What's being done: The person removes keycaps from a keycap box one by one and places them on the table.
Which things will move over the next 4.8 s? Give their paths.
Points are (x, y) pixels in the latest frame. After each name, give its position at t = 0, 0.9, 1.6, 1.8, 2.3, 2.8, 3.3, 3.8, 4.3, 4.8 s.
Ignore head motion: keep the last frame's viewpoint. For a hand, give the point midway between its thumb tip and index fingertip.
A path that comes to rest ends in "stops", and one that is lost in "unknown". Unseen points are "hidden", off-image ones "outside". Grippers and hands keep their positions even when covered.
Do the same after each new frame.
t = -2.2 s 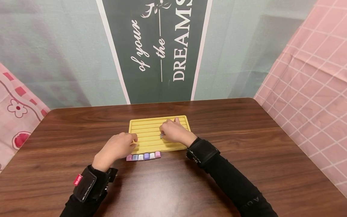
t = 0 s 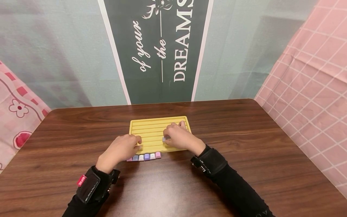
blue-gray keycap: (164, 139) (164, 143) (164, 149) (164, 150) (164, 152) (164, 153) stops
left hand: (142, 147) (146, 148) (148, 149) (148, 150) stops
right hand: (168, 142) (167, 147) (168, 153) (168, 154) (168, 155) (168, 156) (168, 157) stops

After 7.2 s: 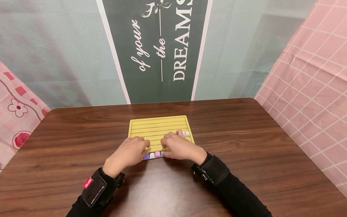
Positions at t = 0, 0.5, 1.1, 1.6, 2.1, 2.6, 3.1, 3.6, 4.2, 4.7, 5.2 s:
left hand: (149, 151) (150, 151) (150, 150) (151, 149) (152, 149) (156, 145) (165, 138) (168, 137) stops
right hand: (167, 154) (169, 147) (177, 135) (178, 134) (179, 136) (179, 135) (180, 134) (182, 134) (187, 132) stops

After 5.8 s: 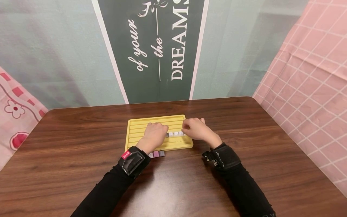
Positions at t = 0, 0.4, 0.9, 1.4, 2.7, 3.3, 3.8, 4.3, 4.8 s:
blue-gray keycap: (167, 135) (167, 135) (166, 134) (165, 137) (168, 151) stops
left hand: (166, 135) (166, 135) (165, 136) (163, 137) (170, 151) stops
right hand: (186, 132) (187, 132) (183, 133) (183, 133) (178, 139) (177, 141) stops

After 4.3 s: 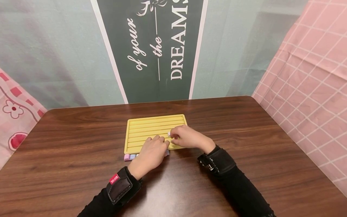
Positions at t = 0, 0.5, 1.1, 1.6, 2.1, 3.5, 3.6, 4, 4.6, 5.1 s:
left hand: (169, 152) (168, 152) (169, 152) (166, 149) (162, 146) (153, 138) (153, 138) (152, 139) (151, 140) (150, 140)
right hand: (176, 142) (176, 142) (176, 142) (176, 142) (175, 142) (177, 133) (177, 133) (176, 135) (174, 137) (173, 137)

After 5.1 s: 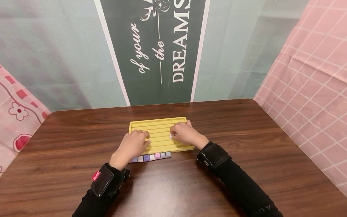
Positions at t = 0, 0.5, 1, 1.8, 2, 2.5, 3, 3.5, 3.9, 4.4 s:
white keycap: (171, 137) (171, 137) (171, 137) (172, 137) (172, 138) (172, 143) (173, 149) (173, 153) stops
left hand: (151, 142) (151, 142) (152, 143) (156, 145) (157, 145) (161, 148) (164, 152) (166, 154) stops
right hand: (175, 139) (175, 139) (175, 139) (175, 139) (175, 142) (175, 146) (176, 152) (178, 156) stops

